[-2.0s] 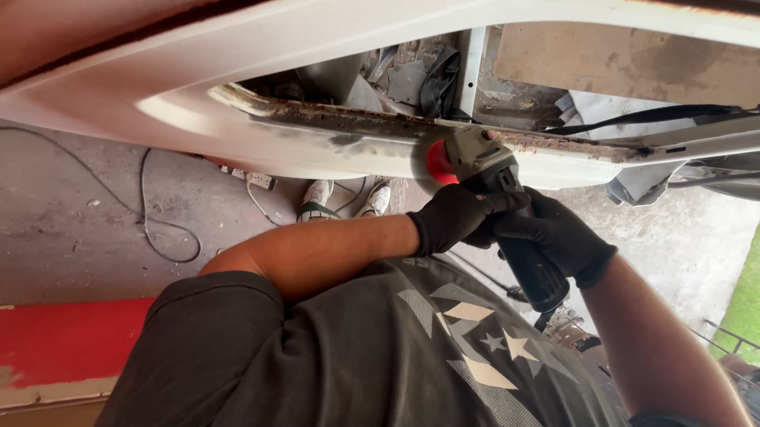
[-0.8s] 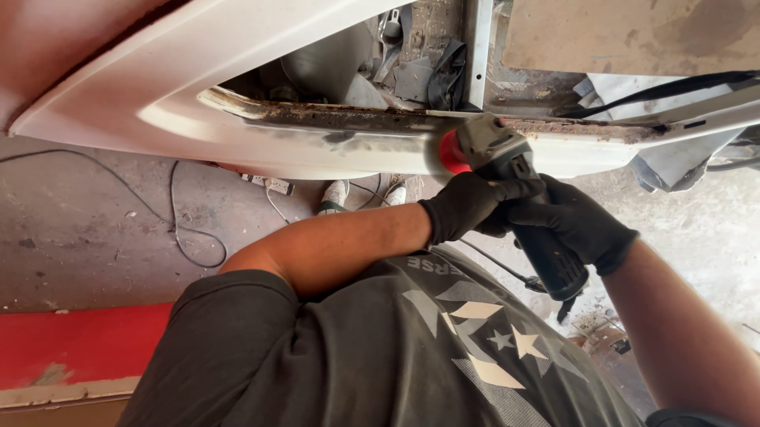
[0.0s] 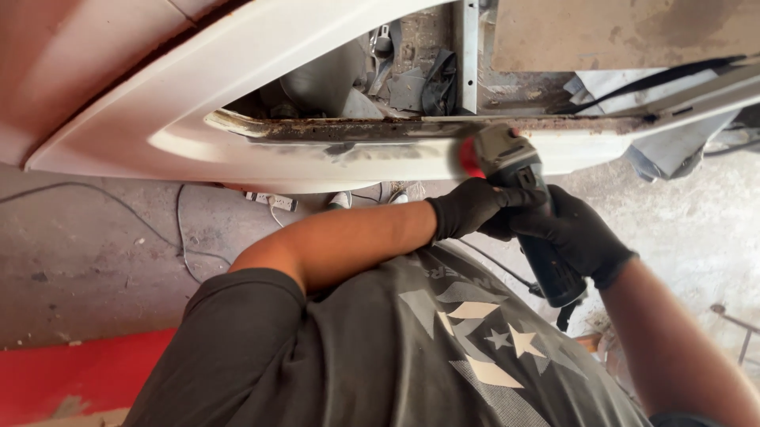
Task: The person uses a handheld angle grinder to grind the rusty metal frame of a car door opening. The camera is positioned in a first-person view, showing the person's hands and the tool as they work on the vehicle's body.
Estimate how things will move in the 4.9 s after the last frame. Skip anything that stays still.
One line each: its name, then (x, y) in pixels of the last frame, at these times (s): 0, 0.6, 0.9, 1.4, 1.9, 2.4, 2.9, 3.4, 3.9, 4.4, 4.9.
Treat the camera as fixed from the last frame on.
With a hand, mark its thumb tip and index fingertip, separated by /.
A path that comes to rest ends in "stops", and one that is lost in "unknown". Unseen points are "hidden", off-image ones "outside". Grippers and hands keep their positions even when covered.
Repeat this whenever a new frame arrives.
angle grinder with red wire brush: (525, 192) (473, 227) (443, 209) (443, 202) (445, 198) (476, 203) (431, 199) (444, 201) (457, 204) (422, 211) (464, 200)
left hand: (518, 198)/(523, 197) (483, 248)/(483, 247) (464, 232)/(455, 220) (466, 224)/(459, 214) (474, 220)/(466, 212) (500, 209)/(493, 203) (460, 213)/(457, 208) (473, 212)/(469, 208) (480, 204)/(477, 202) (443, 219)/(444, 219) (474, 208)/(476, 208)
right hand: (510, 225)/(521, 203) (454, 268)/(468, 235) (437, 248)/(443, 216) (430, 243)/(435, 211) (433, 238)/(437, 213) (458, 241)/(467, 214) (422, 238)/(430, 209) (431, 241)/(440, 217) (433, 240)/(442, 216) (416, 250)/(421, 221) (457, 246)/(460, 210)

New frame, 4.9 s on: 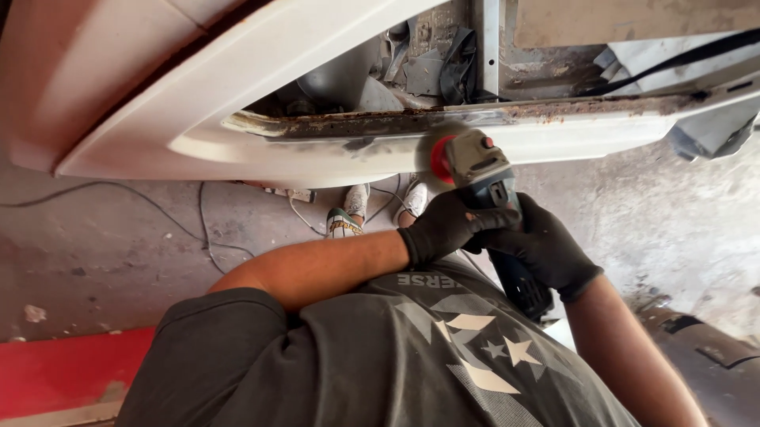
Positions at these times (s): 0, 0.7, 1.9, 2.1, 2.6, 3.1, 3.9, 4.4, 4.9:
angle grinder with red wire brush: (494, 197) (488, 187) (473, 218) (452, 210) (455, 211) (475, 214) (486, 199) (482, 200) (424, 197)
left hand: (506, 206)/(507, 205) (504, 202)/(498, 199) (469, 253)/(479, 234) (450, 238)/(445, 228) (460, 226)/(462, 221) (434, 204)/(456, 212) (439, 176)/(455, 179) (430, 179)/(441, 179) (435, 218)/(439, 221)
right hand: (487, 245)/(489, 207) (483, 235)/(489, 204) (472, 261)/(485, 220) (461, 267)/(474, 231) (453, 263)/(465, 225) (476, 258)/(476, 220) (473, 246)/(479, 215) (475, 246)/(480, 216) (435, 249)/(441, 215)

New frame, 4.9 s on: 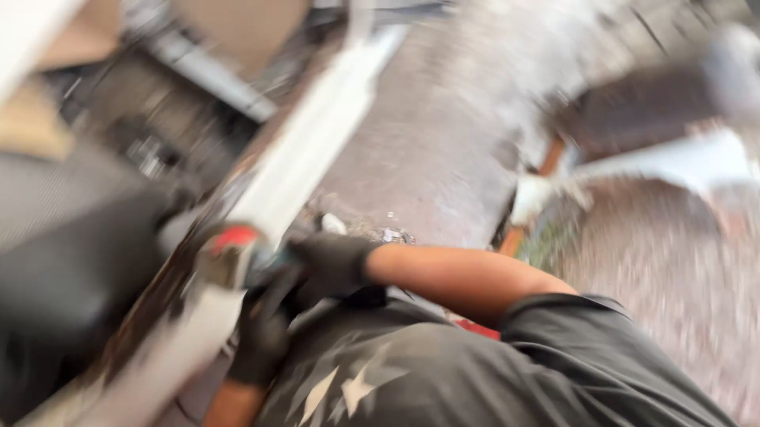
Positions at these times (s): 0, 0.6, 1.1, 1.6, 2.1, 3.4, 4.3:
angle grinder with red wire brush: (264, 266) (314, 240) (316, 226) (307, 223) (295, 212) (319, 204) (299, 223)
left hand: (292, 271)/(305, 264) (353, 237)/(351, 243) (322, 229)/(318, 222) (315, 238)/(311, 210) (304, 205)/(305, 191) (325, 216)/(331, 200) (305, 235)/(317, 220)
right hand: (300, 306)/(295, 263) (341, 263)/(332, 237) (342, 264)/(328, 231) (328, 270)/(317, 234) (315, 263)/(306, 230) (339, 252)/(335, 223) (322, 262)/(316, 231)

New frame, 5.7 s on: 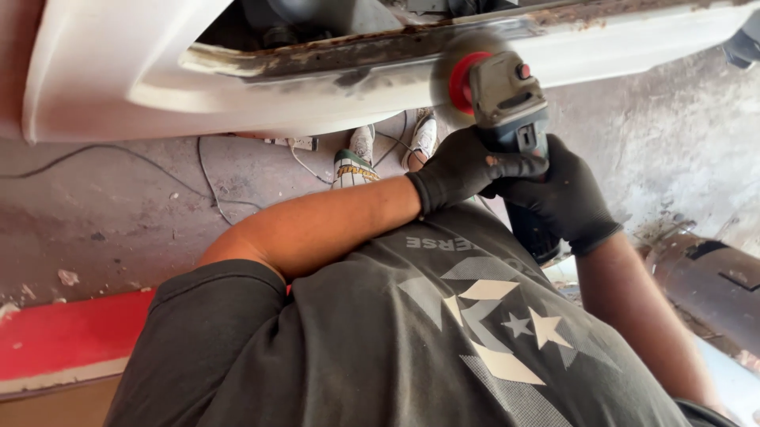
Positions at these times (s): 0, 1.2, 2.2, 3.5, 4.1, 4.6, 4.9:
angle grinder with red wire brush: (519, 136) (507, 136) (533, 116) (533, 115) (532, 115) (534, 102) (545, 98)
left hand: (543, 155)/(526, 142) (532, 156)/(519, 159) (560, 131)/(541, 139) (560, 127)/(539, 138) (559, 129)/(542, 137) (553, 100)/(543, 127) (557, 101)/(553, 125)
right hand: (502, 188)/(521, 156) (497, 182)/(512, 144) (508, 174)/(534, 144) (501, 178)/(520, 140) (504, 176)/(521, 137) (516, 168)/(529, 126) (516, 160)/(531, 122)

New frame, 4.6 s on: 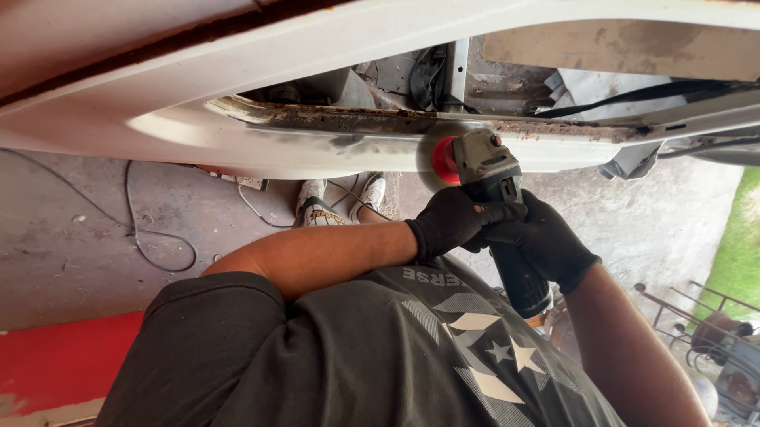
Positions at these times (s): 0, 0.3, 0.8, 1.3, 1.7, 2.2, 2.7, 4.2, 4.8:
angle grinder with red wire brush: (496, 191) (504, 189) (506, 186) (502, 187) (517, 191) (517, 188) (517, 200) (497, 205) (509, 204)
left hand: (516, 194)/(503, 211) (517, 194)/(510, 210) (519, 195)/(517, 204) (519, 200)/(509, 208) (529, 203)/(516, 204) (517, 192)/(507, 177) (541, 218)/(522, 219) (514, 217)/(501, 214) (533, 208)/(515, 225)
right hand: (478, 239)/(488, 207) (479, 233)/(489, 204) (487, 229)/(497, 203) (482, 233)/(490, 201) (502, 230)/(507, 202) (516, 217)/(515, 198) (490, 250)/(496, 219) (480, 243)/(495, 224) (486, 240)/(503, 226)

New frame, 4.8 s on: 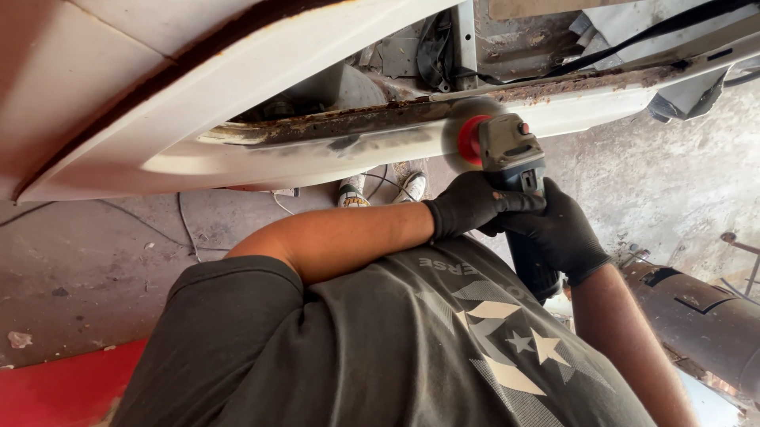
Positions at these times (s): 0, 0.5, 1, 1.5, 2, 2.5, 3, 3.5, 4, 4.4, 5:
angle grinder with red wire brush: (520, 180) (488, 196) (474, 196) (444, 197) (458, 198) (467, 195) (458, 195) (503, 192) (452, 189) (488, 200) (458, 193)
left hand: (541, 182)/(528, 202) (510, 209)/(496, 212) (499, 221)/(482, 220) (475, 231)/(457, 227) (484, 230)/(465, 222) (490, 228)/(470, 218) (480, 233)/(460, 221) (527, 212)/(495, 206) (494, 221)/(467, 210) (516, 216)/(491, 203) (493, 222)/(474, 202)
right hand: (504, 221)/(521, 202) (471, 232)/(489, 201) (456, 228)/(474, 197) (443, 230)/(452, 193) (445, 232)/(461, 194) (454, 225)/(472, 194) (453, 230)/(472, 191) (484, 217)/(498, 197) (445, 221)/(457, 187) (467, 226)/(487, 201) (444, 226)/(460, 193)

